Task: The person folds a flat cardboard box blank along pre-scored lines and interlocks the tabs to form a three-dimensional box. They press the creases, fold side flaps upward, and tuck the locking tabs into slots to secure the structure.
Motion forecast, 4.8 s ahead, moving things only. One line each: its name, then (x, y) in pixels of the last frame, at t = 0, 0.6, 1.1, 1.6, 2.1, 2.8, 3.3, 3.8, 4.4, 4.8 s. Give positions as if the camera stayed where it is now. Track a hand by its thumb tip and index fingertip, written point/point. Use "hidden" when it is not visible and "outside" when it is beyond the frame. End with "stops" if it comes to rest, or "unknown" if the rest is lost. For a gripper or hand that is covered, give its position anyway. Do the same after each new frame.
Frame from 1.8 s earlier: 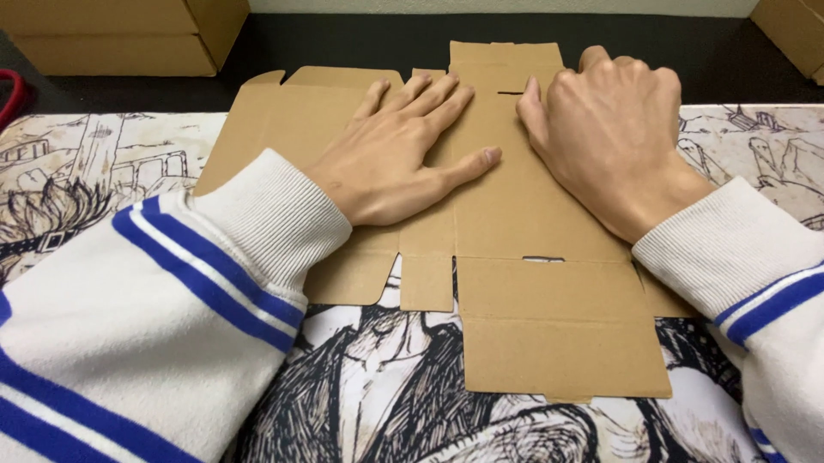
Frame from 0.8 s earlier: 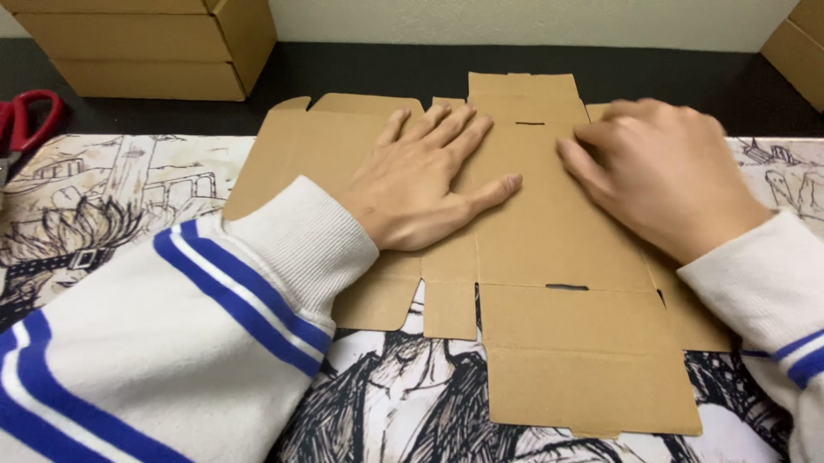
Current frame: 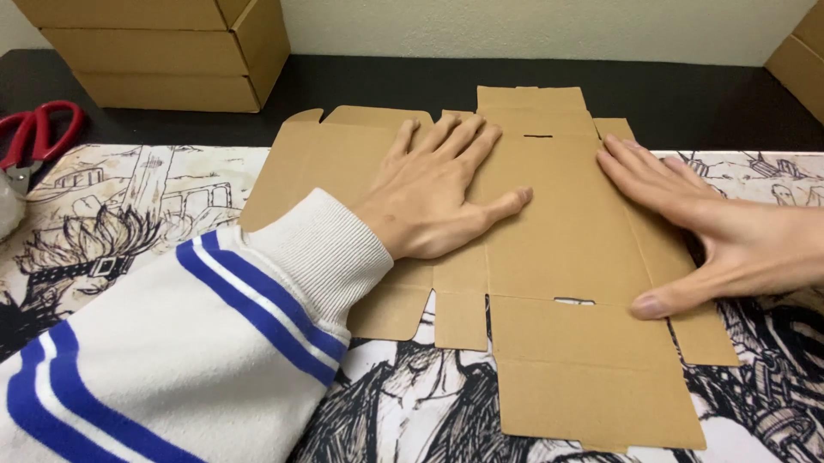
flat brown cardboard box blank: (482, 212) (482, 212) (488, 209) (515, 191) (513, 189) (512, 195) (511, 193) (511, 193) (516, 202) (508, 194)
left hand: (531, 191)/(500, 128) (531, 193)/(500, 127) (511, 180)/(500, 136) (453, 161)/(433, 113) (447, 151)/(438, 117) (425, 121)/(415, 98) (427, 124)/(412, 100) (421, 110)/(420, 99) (438, 158)/(420, 111) (430, 157)/(412, 108)
right hand: (637, 312)/(596, 155) (514, 357)/(540, 191) (535, 133)/(541, 103) (561, 122)/(559, 95) (452, 190)/(466, 132) (324, 251)/(380, 126) (324, 250)/(373, 133) (322, 250)/(372, 134) (489, 283)/(451, 184) (629, 282)/(574, 169)

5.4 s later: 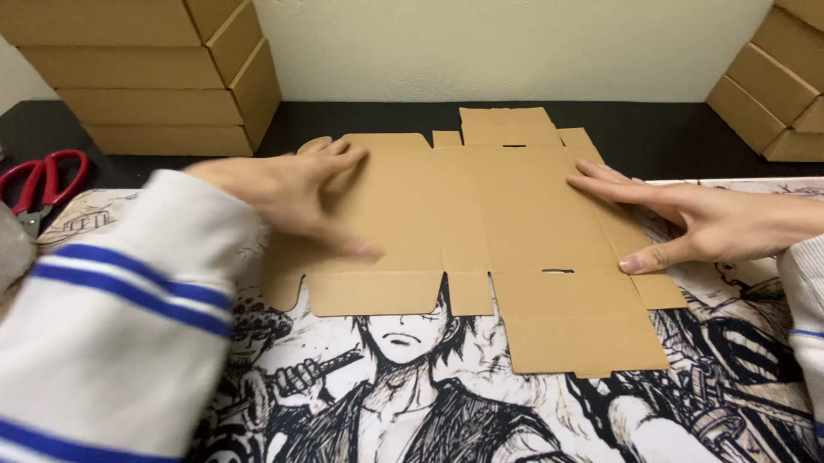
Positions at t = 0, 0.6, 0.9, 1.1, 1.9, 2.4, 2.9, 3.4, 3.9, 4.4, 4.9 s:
flat brown cardboard box blank: (475, 206) (476, 206) (474, 208) (470, 205) (460, 207) (457, 201) (454, 206) (456, 211) (457, 216) (445, 224) (440, 225)
left hand: (367, 256)/(359, 145) (334, 279)/(359, 159) (342, 276)/(367, 164) (390, 269)/(378, 157) (493, 319)/(479, 179) (497, 305)/(475, 179) (509, 251)/(475, 152) (515, 201)/(470, 143) (487, 184)/(462, 141) (459, 190)/(418, 185) (451, 270)/(446, 164)
right hand: (629, 268)/(572, 181) (620, 305)/(565, 181) (603, 318)/(563, 179) (577, 317)/(563, 178) (513, 166)/(522, 137) (490, 141)/(511, 152) (494, 145)/(514, 156) (517, 201)/(533, 182) (583, 186)/(576, 164) (583, 223)/(566, 162) (600, 290)/(564, 169)

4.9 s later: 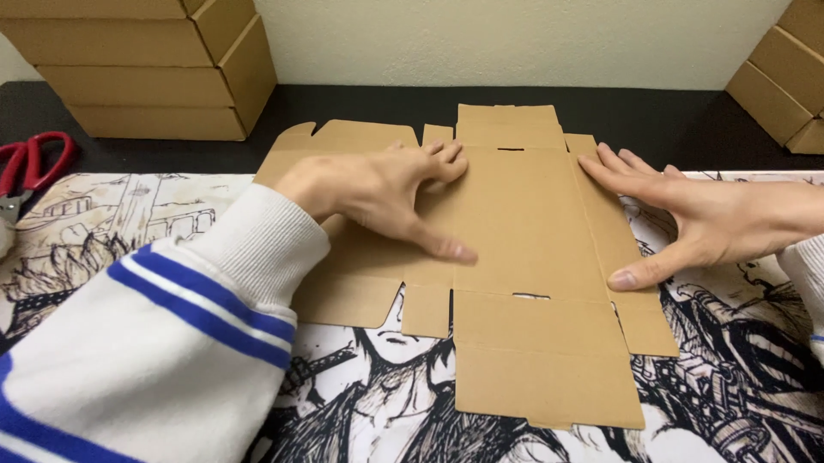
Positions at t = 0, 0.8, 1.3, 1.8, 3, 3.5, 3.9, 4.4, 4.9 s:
flat brown cardboard box blank: (456, 216) (459, 219) (458, 216) (448, 224) outside outside (513, 55) (501, 39) (494, 71)
left hand: (471, 261)/(463, 153) (488, 289)/(466, 152) (497, 291)/(465, 150) (486, 272)/(455, 160) (545, 310)/(533, 255) (458, 242)/(437, 178) (420, 245)/(402, 189) (416, 229)/(425, 219) (411, 225)/(389, 206)
right hand: (620, 284)/(583, 160) (630, 298)/(567, 184) (624, 298)/(590, 172) (633, 209)/(587, 154) (787, 86)/outside (620, 193)/(586, 193) (607, 214)/(612, 222) (590, 210)/(586, 217) (602, 197)/(600, 213)

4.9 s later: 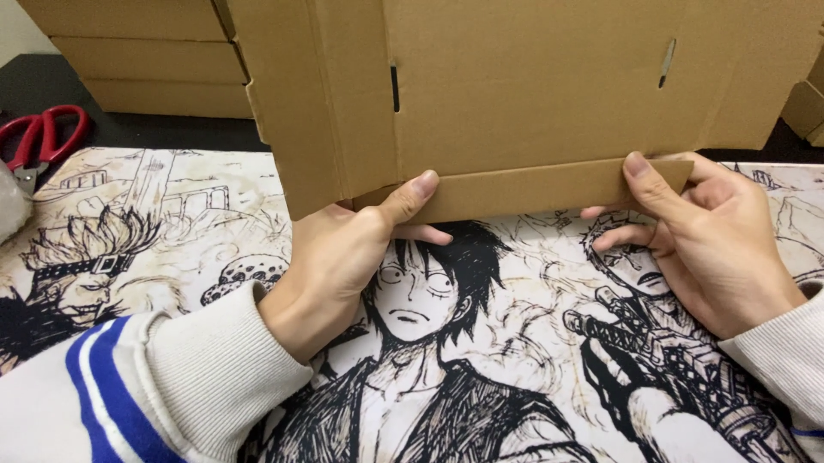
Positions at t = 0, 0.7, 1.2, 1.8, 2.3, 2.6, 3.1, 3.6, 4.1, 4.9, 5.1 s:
flat brown cardboard box blank: (530, 19) outside outside outside (486, 1) outside outside (489, 14) (496, 5) (512, 4) (507, 4)
left hand: (440, 177)/(412, 164) (441, 176)/(444, 223) (428, 176)/(400, 150) (454, 183)/(452, 232) (427, 167)/(442, 227) (429, 166)/(436, 231) (420, 158)/(422, 200) (418, 160)/(432, 228) (417, 163)/(434, 239) (426, 168)/(438, 238) (424, 167)/(437, 235)
right hand: (633, 161)/(629, 179) (646, 166)/(651, 199) (629, 173)/(653, 184) (644, 174)/(672, 188) (618, 136)/(614, 156) (628, 139)/(623, 154) (620, 143)/(610, 157) (618, 147)/(606, 147) (615, 150)/(630, 163) (629, 147)/(644, 179) (625, 149)/(629, 171)

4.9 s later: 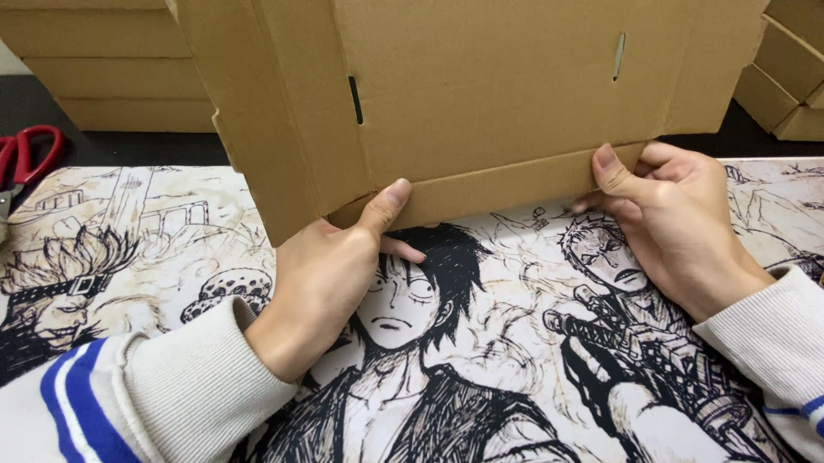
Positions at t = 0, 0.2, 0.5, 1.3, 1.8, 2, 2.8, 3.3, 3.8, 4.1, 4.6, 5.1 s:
flat brown cardboard box blank: (479, 19) (474, 19) (467, 16) (460, 18) (465, 25) (468, 21) (518, 17) (552, 21) (493, 28) (493, 56) (424, 84) (403, 87)
left hand: (403, 180)/(419, 248) (401, 180)/(418, 244) (404, 180)/(416, 244) (423, 186)/(438, 267) (456, 222)/(470, 223) (459, 227)/(468, 221) (453, 212)/(447, 201) (438, 217)/(448, 194) (441, 206)/(443, 196) (478, 249)/(469, 268) (424, 187)/(391, 205) (427, 194)/(417, 201)
right hand: (599, 152)/(616, 182) (596, 154)/(602, 174) (590, 155)/(581, 162) (631, 126)/(611, 119) (624, 126)/(610, 117) (610, 139)/(607, 134) (610, 140)/(595, 134) (605, 151)/(627, 186) (582, 176)/(653, 223) (609, 150)/(610, 136) (578, 162)/(562, 141) (572, 169)/(559, 145)

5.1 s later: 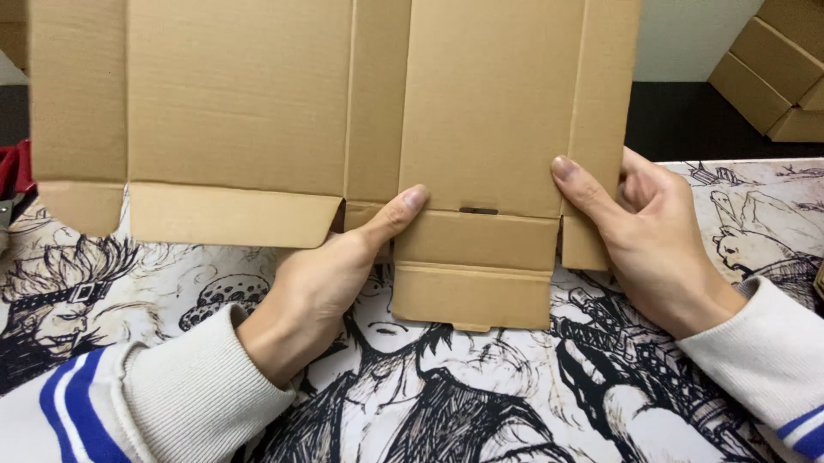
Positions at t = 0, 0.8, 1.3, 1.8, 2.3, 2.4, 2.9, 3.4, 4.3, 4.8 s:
flat brown cardboard box blank: (397, 90) (372, 61) (441, 30) (439, 51) (424, 28) (421, 30) (405, 41) (483, 22) (553, 2) (564, 15)
left hand: (420, 194)/(412, 202) (416, 161)/(423, 183) (499, 139)/(509, 141) (504, 145)/(507, 155) (494, 127)/(501, 132) (491, 128)/(506, 124) (493, 171)/(531, 137) (386, 165)/(370, 147) (455, 181)/(456, 185) (454, 161)/(377, 186)
right hand: (564, 168)/(551, 145) (564, 183)/(543, 188) (613, 138)/(591, 134) (585, 164)/(572, 164) (577, 174)/(545, 182) (579, 170)/(546, 181) (568, 182)/(566, 175) (626, 133)/(647, 116) (661, 115)/(647, 148) (645, 124)/(617, 138)

